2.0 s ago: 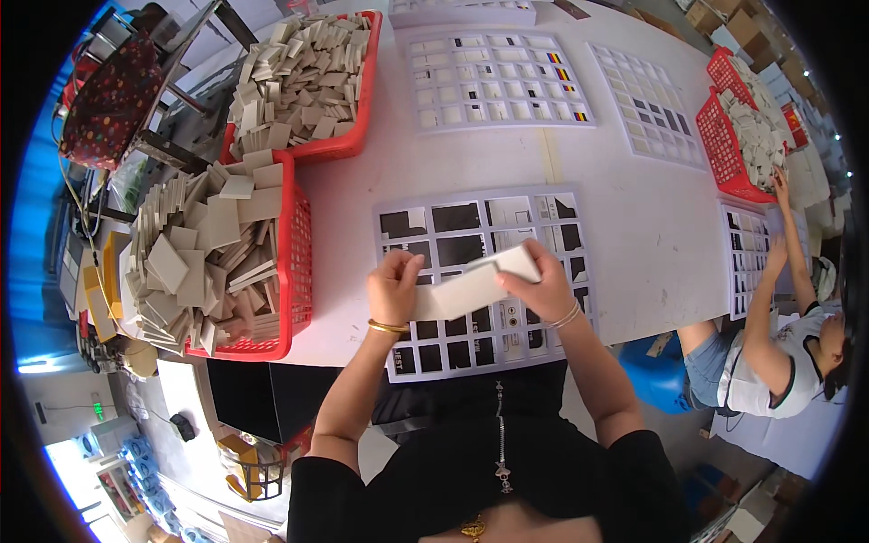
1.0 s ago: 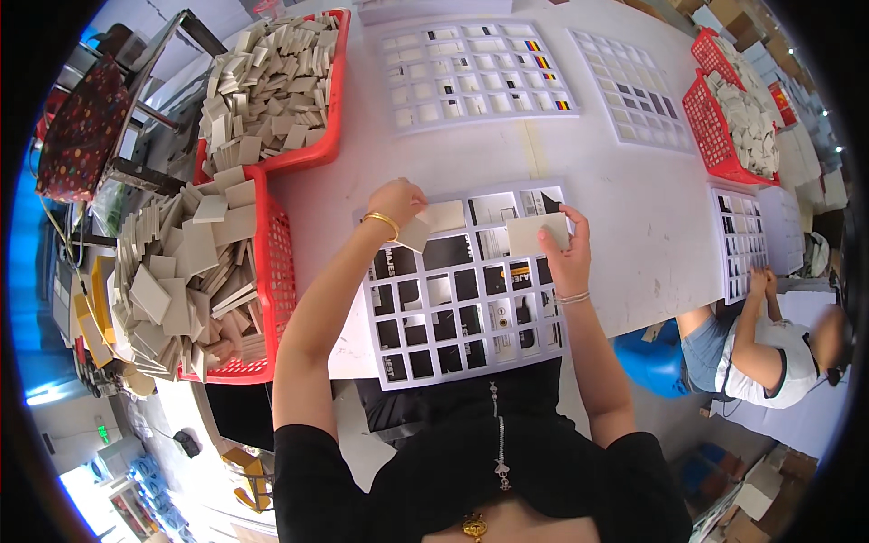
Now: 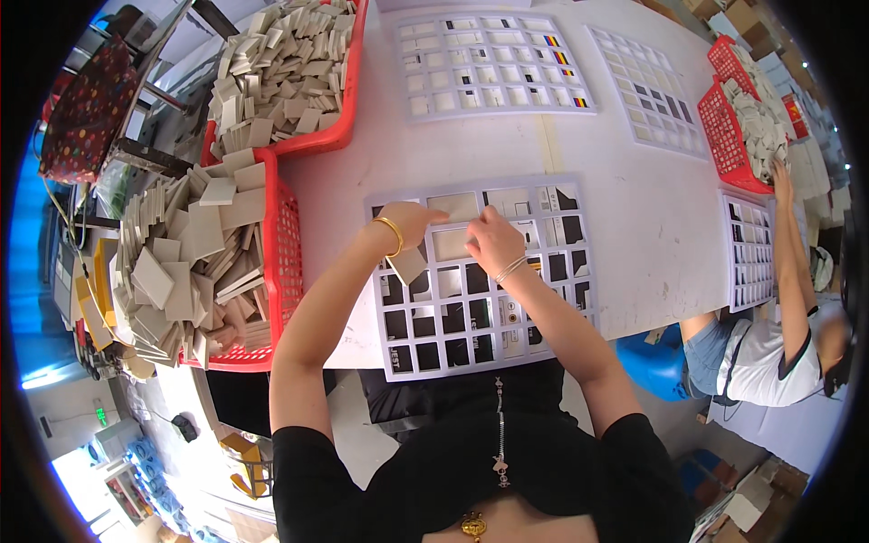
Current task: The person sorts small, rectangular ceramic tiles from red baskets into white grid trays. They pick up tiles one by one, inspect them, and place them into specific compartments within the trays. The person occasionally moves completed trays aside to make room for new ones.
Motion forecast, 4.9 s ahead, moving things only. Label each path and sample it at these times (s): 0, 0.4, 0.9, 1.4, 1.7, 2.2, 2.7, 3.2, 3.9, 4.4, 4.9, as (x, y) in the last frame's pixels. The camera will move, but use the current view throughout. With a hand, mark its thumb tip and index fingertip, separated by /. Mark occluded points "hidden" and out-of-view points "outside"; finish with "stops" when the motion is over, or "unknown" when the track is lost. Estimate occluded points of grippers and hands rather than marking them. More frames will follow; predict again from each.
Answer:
handful of small beige tiles: hidden hidden hidden hidden hidden (315, 93) (284, 76) (412, 205) (413, 271) (408, 272) (394, 281)
small beige tile: hidden hidden hidden hidden hidden hidden hidden hidden (456, 255) (479, 277) (479, 278)
small beige tile: hidden hidden hidden hidden hidden hidden hidden hidden hidden (430, 275) (453, 282)
left hand: (419, 227)/(444, 218) (422, 221)/(438, 208) (199, 230)/(196, 222) (313, 106)/(316, 86) (331, 114)/(322, 92) (341, 114)/(325, 91) (297, 85)/(284, 71) (397, 214)/(414, 184) (422, 267)/(417, 251) (424, 273)/(418, 259) (388, 271)/(391, 258)
right hand: (474, 247)/(475, 235) (472, 242)/(465, 222) (475, 242)/(464, 222) (471, 248)/(462, 226) (473, 248)/(466, 227) (470, 249)/(463, 225) (470, 246)/(462, 225) (435, 204)/(435, 177) (466, 244)/(473, 237) (482, 265)/(477, 256) (457, 276)/(460, 266)

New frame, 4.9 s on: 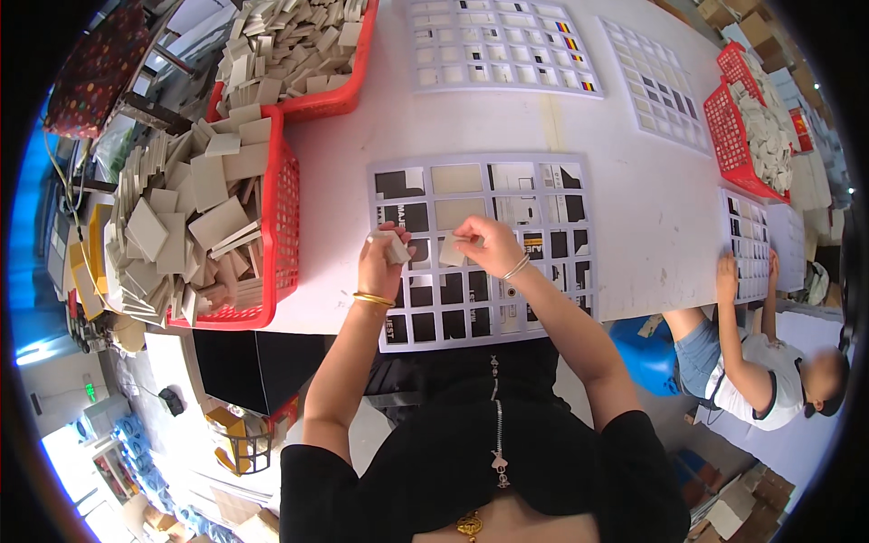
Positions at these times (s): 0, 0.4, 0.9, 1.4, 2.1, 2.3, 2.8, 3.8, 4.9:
handful of small beige tiles: (392, 247) (396, 252) (408, 255) (408, 272) (433, 283) (438, 286) (412, 277) (445, 354) (468, 369)
small beige tile: hidden hidden (430, 251) (491, 277) (480, 288) (479, 287) (485, 286) (475, 323) (472, 327)
left hand: (388, 236)/(391, 224) (396, 245)/(398, 231) (417, 252)/(416, 243) (427, 267)/(423, 262) (444, 281)/(435, 276) (442, 282)/(439, 276) (421, 275)/(421, 270) (451, 347)/(454, 344) (488, 378)/(487, 364)
right hand: (457, 246)/(460, 235) (454, 244)/(457, 240) (478, 257)/(477, 254) (492, 274)/(496, 263) (487, 283)/(485, 273) (486, 285)/(484, 277) (493, 289)/(494, 282) (485, 345)/(484, 338) (479, 348)/(482, 341)

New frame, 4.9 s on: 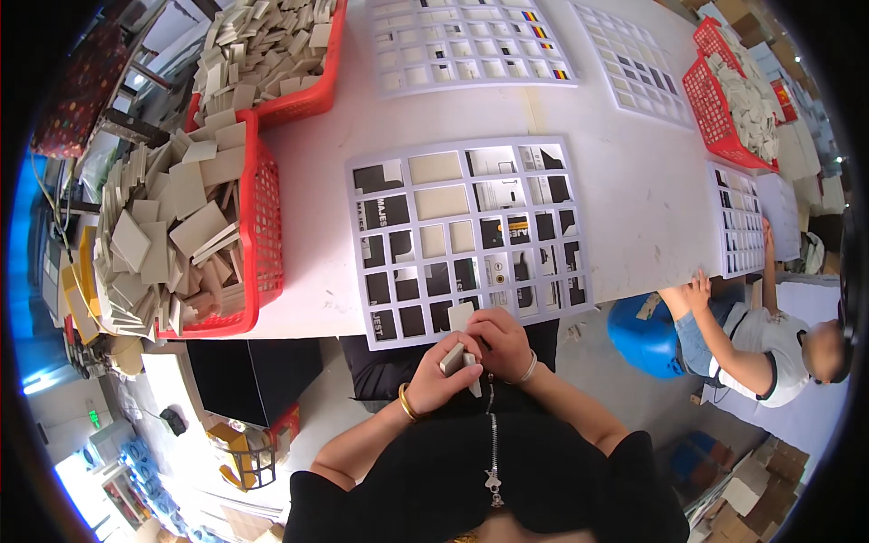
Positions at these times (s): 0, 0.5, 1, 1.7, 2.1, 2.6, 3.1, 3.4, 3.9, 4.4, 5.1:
white grid tray with black printed cells: (470, 236) (470, 236) (470, 236) (470, 236) (470, 236) (470, 236) (470, 236) (470, 236) (470, 238) (486, 233) (776, 193)
handful of small beige tiles: (459, 361) (459, 357) (459, 353) (465, 357) (455, 345) (419, 333) (358, 358) (370, 357) (361, 353) (348, 323) hidden
small beige tile: (460, 318) (456, 316) (456, 314) (470, 280) (466, 275) stops
small beige tile: hidden hidden hidden (479, 367) (472, 351) (443, 312) (442, 281) stops
left hand: (481, 368)/(478, 354) (480, 363)/(476, 353) (480, 357)/(476, 348) (484, 357)/(481, 347) (468, 341)/(464, 332) (435, 323)/(427, 317) (372, 352)/(361, 343) (384, 348)/(371, 340) (371, 345)/(360, 325) (366, 325)/(360, 297) (483, 331)/(475, 327)
right hand: (471, 339)/(473, 332) (469, 339)/(471, 331) (471, 335)/(471, 327) (478, 270)/(475, 264) (471, 274)/(467, 267) (456, 302)/(458, 289) (447, 270)/(444, 265) (443, 276)/(444, 274) (488, 274)/(484, 251) (596, 269)/(600, 260) (522, 290)/(523, 281)

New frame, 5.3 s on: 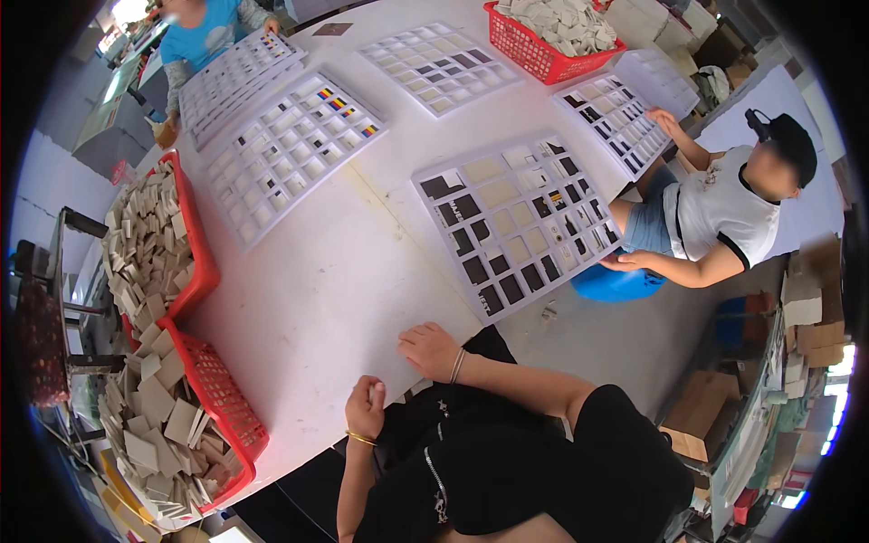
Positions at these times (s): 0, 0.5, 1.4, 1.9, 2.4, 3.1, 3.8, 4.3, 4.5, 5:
stack of white grid trays with colour stripes: (293, 153) (293, 153) (294, 153) (302, 153) (310, 162) (334, 222) (374, 330) (370, 324) stops
left hand: (379, 383)/(378, 386) (341, 366)/(349, 366) (251, 263)/(235, 249) (254, 265)/(244, 241) (244, 249)/(232, 238) (294, 343)/(279, 321) (330, 445)/(317, 428) (323, 428)/(312, 415) (260, 439)/(250, 432) (206, 445)/(199, 449)
right hand: (408, 355)/(405, 351) (405, 317)/(400, 308) (397, 113)/(403, 116) (389, 120)/(393, 127) (402, 132)/(407, 133) (447, 167)/(447, 176) (501, 283)/(505, 285) (505, 276)/(510, 265) (501, 265)/(504, 239) (430, 298)/(424, 274)

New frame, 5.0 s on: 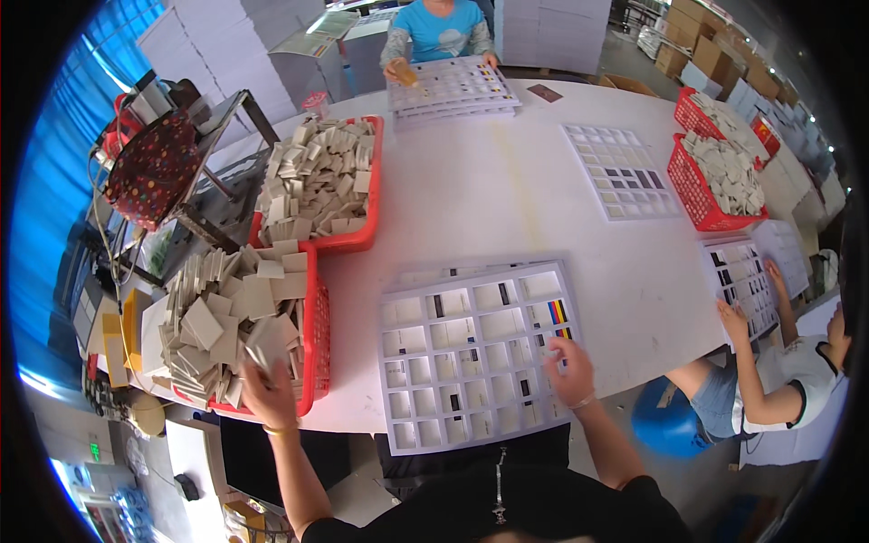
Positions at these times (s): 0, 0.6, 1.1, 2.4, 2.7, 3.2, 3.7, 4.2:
large beige tile: (272, 341) (480, 386) (480, 319) (446, 303) stops
large beige tile: (263, 349) (471, 391) (424, 376) (439, 341) (454, 332) stops
left hand: (277, 363)/(267, 362) (468, 408)/(472, 391) (433, 396)/(420, 378) (435, 362)/(423, 336) (449, 349)/(448, 322) (434, 355)/(442, 351) (348, 221)/(339, 195) (341, 230)/(333, 224)
right hand: (545, 362)/(553, 341) (479, 399)/(488, 366) (503, 321)/(501, 297) (471, 292)/(468, 281) (504, 316)/(503, 308) (471, 348)/(464, 340) (461, 357)/(459, 347) (456, 357)/(456, 349)

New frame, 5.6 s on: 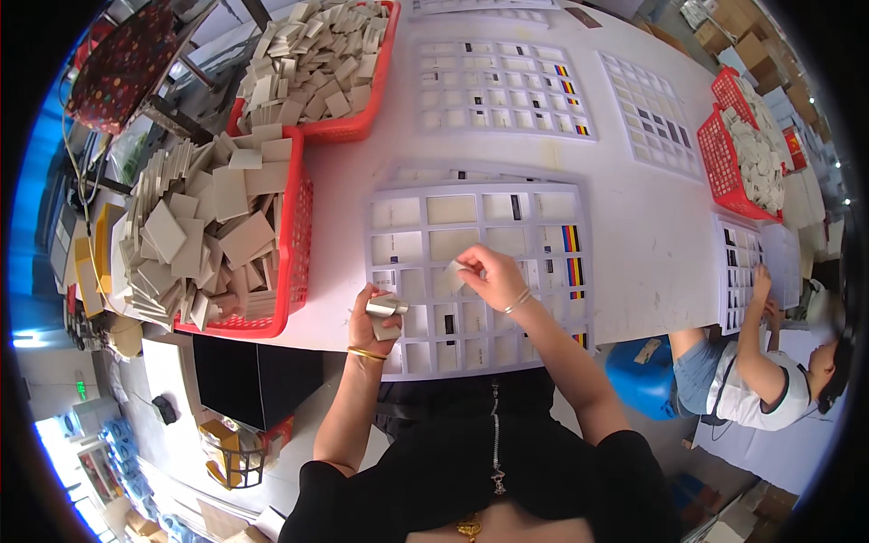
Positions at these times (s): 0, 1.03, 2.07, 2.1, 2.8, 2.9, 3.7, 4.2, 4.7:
handful of small beige tiles: (386, 312) (448, 316) (402, 313) (403, 314) (421, 329) (396, 327) (420, 322) (410, 332) (411, 337)
small beige tile: hidden (457, 316) (474, 283) stops
small beige tile: hidden hidden hidden hidden (459, 294) (462, 300) (452, 312) (446, 319) (446, 319)
small beige tile: hidden hidden hidden hidden hidden hidden (444, 322) (473, 307) (473, 316)
left hand: (368, 284)/(373, 292) (462, 321)/(451, 299) (373, 290)/(404, 298) (377, 290)/(407, 298) (424, 307)/(430, 316) (384, 299)/(405, 306) (434, 321)/(428, 310) (405, 321)/(402, 304) (404, 322)/(404, 306)
right hand: (463, 273)/(465, 261) (462, 324)/(462, 301) (481, 277)/(480, 267) (480, 278)/(477, 268) (466, 303)/(469, 280) (472, 302)/(473, 284) (455, 327)/(454, 303) (483, 312)/(471, 296) (478, 318)/(477, 312)

